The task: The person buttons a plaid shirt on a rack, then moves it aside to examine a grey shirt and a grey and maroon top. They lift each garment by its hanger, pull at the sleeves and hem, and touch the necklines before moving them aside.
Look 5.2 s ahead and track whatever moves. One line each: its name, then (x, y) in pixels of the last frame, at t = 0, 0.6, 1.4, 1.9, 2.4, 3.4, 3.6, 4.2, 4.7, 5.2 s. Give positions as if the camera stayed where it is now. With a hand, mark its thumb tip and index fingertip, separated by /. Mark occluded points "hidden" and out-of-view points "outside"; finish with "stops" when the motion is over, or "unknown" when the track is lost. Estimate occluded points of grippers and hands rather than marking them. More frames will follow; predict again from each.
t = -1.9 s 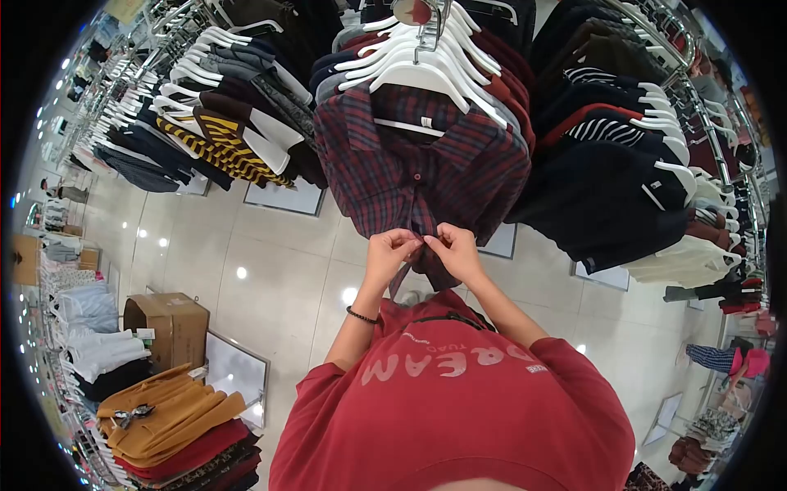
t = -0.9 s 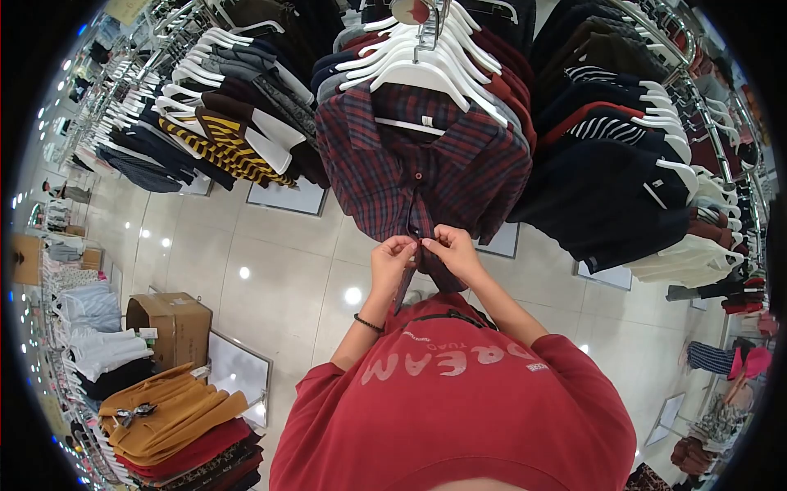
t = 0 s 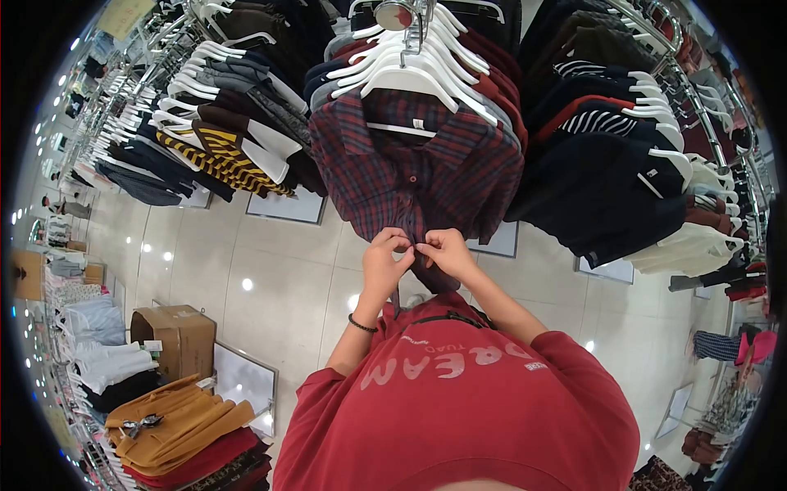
left hand: (411, 249)/(407, 246) (411, 248)/(407, 246) (413, 245)/(411, 242) (412, 240)/(410, 240) (411, 243)/(410, 245) (405, 223)/(409, 212) (422, 247)/(410, 234) (410, 244)/(411, 238) stops
right hand: (417, 244)/(428, 255) (417, 234)/(420, 250) (422, 230)/(427, 246) (421, 230)/(424, 244) (417, 236)/(427, 245) (418, 255)/(416, 252) (423, 239)/(421, 240) (423, 238)/(419, 240) (416, 244)/(417, 246) (419, 248)/(415, 247)

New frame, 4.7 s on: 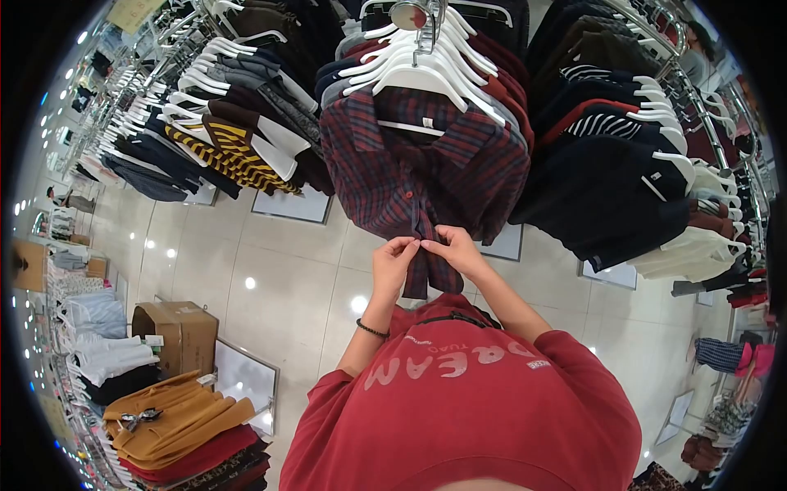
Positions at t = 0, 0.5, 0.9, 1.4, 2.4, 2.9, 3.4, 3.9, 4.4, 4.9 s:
right hand: (424, 241)/(425, 243) (426, 245)/(422, 244) (424, 244)/(430, 249) (424, 240)/(433, 246) (419, 245)/(439, 249) (415, 238)/(429, 251) (421, 231)/(428, 243) (419, 229)/(432, 240) stops

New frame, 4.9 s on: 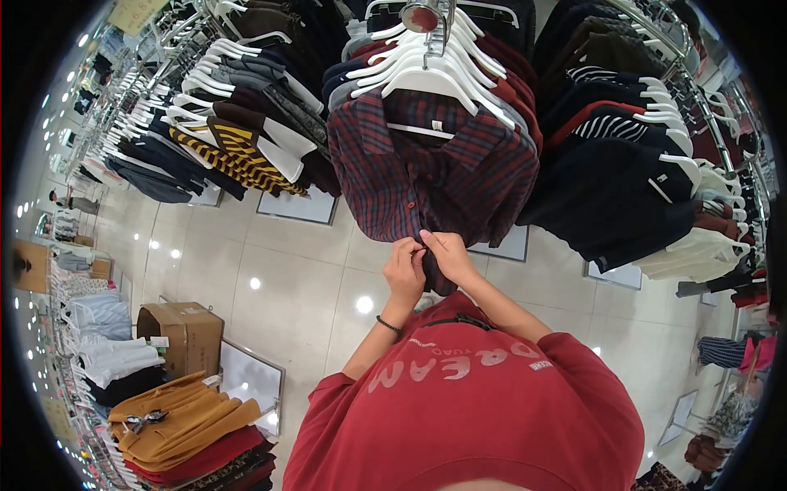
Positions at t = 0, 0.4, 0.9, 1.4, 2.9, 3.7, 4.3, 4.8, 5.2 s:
maroon and navy plaid shirt on white hanger: (430, 176) (432, 174) (432, 175) (432, 175) (422, 198) (432, 174) (430, 182) stops
left hand: (420, 247)/(416, 247) (422, 244)/(419, 247) (426, 248)/(426, 248) (427, 246)/(425, 251) (408, 298)/(403, 296) (352, 146)/(338, 126) (332, 142)/(324, 135) (345, 205)/(336, 206) (346, 194)/(313, 191)
right hand: (423, 232)/(432, 251) (429, 226)/(438, 249) (430, 229)/(435, 251) (430, 236)/(441, 254) (435, 265)/(461, 240) (501, 182)/(546, 164) (546, 178)/(556, 173) (526, 194)/(533, 187) (534, 194)/(517, 202)

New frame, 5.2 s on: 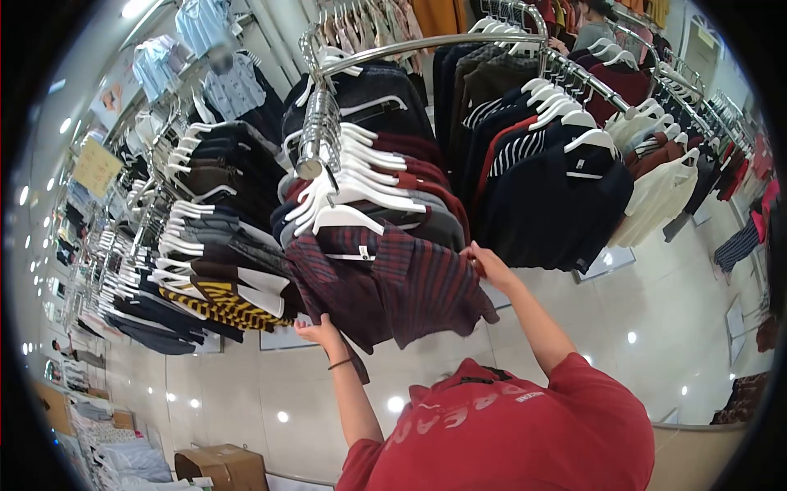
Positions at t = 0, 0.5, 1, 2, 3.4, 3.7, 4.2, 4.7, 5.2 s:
maroon and navy plaid shirt on white hanger: (384, 285) (387, 302) (347, 299) (400, 323) hidden hidden hidden (282, 251) (282, 251)
grey long-sleeve top on white hanger: hidden hidden hidden (493, 221) (364, 229) (348, 245) (390, 261) (413, 256) (397, 281)
left hand: (324, 314)/(296, 320) (380, 233)/(383, 227) (428, 226)/(412, 215) (406, 253)/(395, 251) (363, 239)/(349, 216) (360, 274)/(346, 254) (386, 350)/(388, 337) (345, 393)/(339, 393) (398, 418)/(395, 420)
right hand: (470, 252)/(460, 264) (419, 189)/(412, 184) (386, 193)/(384, 183) (502, 127)/(521, 121) outside outside (454, 82)/(469, 87) (473, 164)/(482, 163) (393, 199)/(403, 193)

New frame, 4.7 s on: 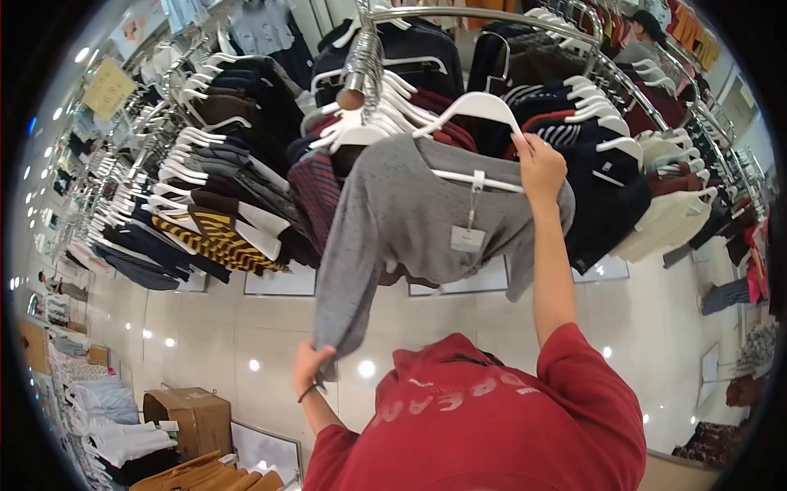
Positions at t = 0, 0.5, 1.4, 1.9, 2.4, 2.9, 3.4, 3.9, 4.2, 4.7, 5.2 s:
grey long-sleeve top on white hanger: (437, 215) (409, 240) (395, 236) (395, 242) (409, 235) (407, 231) (397, 226) (398, 234) stops
left hand: (334, 348)/(327, 347) (379, 383)/(374, 385) (374, 384)/(371, 386) (387, 305)/(386, 305) (387, 299)/(390, 293) (348, 263)/(366, 243) (449, 283)/(452, 279) (451, 304)/(451, 264) (422, 305)/(428, 289) (391, 290)/(393, 284) (313, 197)/(310, 185)
right hand: (517, 136)/(524, 138) (434, 150)/(445, 147) (468, 249)/(472, 236) (458, 320)/(464, 320) (504, 256)/(485, 228) (465, 296)/(457, 237) (447, 274)/(447, 241) (461, 274)/(454, 278) (459, 274)/(466, 274) (474, 223)/(482, 206) (478, 203)/(483, 192)

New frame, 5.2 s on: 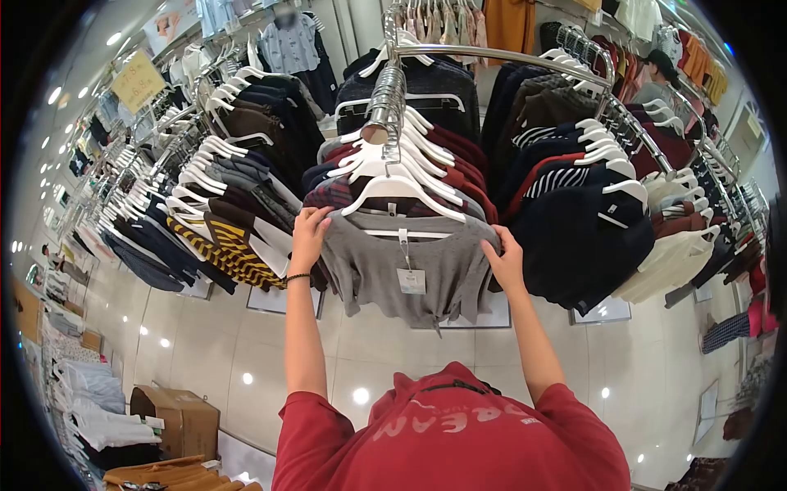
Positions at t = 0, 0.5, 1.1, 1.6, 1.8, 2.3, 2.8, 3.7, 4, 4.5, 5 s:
grey long-sleeve top on white hanger: (408, 268) (414, 268) (418, 268) (411, 271) (407, 276) (406, 268) (415, 261) (416, 265) (418, 264) (415, 263) (423, 259)
left hand: (328, 221)/(327, 210) (326, 223)/(326, 224) (327, 242)/(327, 242) (356, 326)/(351, 332) (362, 360)/(356, 361) (374, 363)/(366, 360) (421, 302)/(448, 306) (444, 300)/(436, 274) (417, 305)/(416, 275) (431, 306)/(418, 270) (429, 290)/(422, 299)
right hand: (485, 241)/(491, 230) (500, 222)/(503, 233) (505, 223)/(498, 232) (484, 319)/(488, 311) (487, 342)/(491, 335) (466, 319)/(461, 310) (463, 312)/(458, 284) (460, 307)/(452, 297) (480, 303)/(481, 295) (461, 327)/(446, 307) (482, 293)/(468, 289)

